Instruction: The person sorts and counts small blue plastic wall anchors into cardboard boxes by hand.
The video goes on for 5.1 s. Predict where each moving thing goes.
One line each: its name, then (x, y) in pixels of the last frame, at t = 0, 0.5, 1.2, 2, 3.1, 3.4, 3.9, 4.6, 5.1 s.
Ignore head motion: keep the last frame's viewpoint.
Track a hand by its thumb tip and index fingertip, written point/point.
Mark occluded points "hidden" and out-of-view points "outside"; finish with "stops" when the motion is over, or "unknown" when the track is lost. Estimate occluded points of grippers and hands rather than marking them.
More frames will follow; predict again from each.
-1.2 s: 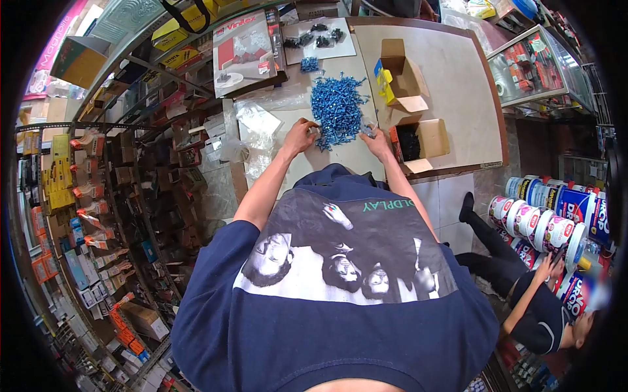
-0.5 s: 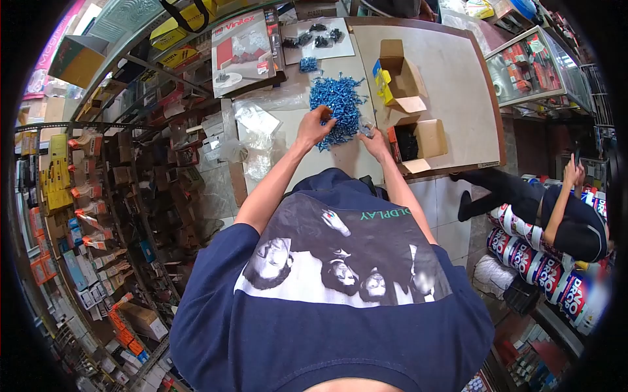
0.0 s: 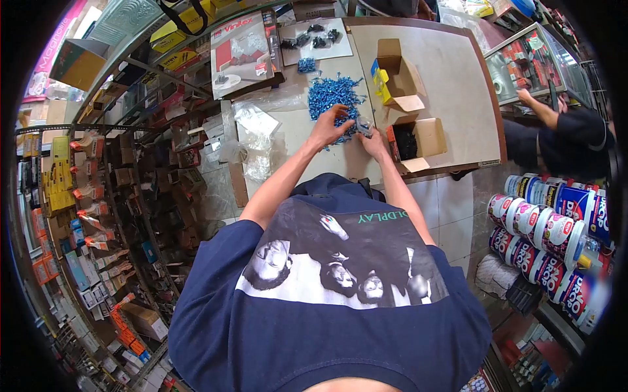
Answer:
left hand: (352, 123)/(346, 109) (315, 144)/(312, 137) (331, 125)/(327, 115) (318, 147)/(311, 135) (362, 122)/(357, 105) (318, 131)/(314, 120) (316, 139)/(315, 129) (328, 123)/(327, 114) (333, 121)/(328, 108)

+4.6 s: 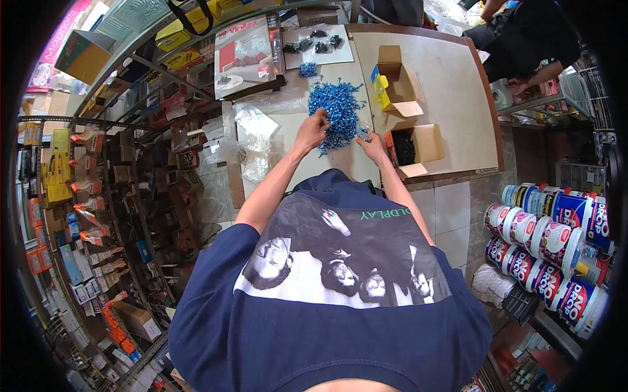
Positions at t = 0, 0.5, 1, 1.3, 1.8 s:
left hand: (327, 127)/(326, 117) (333, 125)/(328, 112) (312, 142)/(311, 129) (308, 138)/(308, 129) (362, 125)/(362, 113)

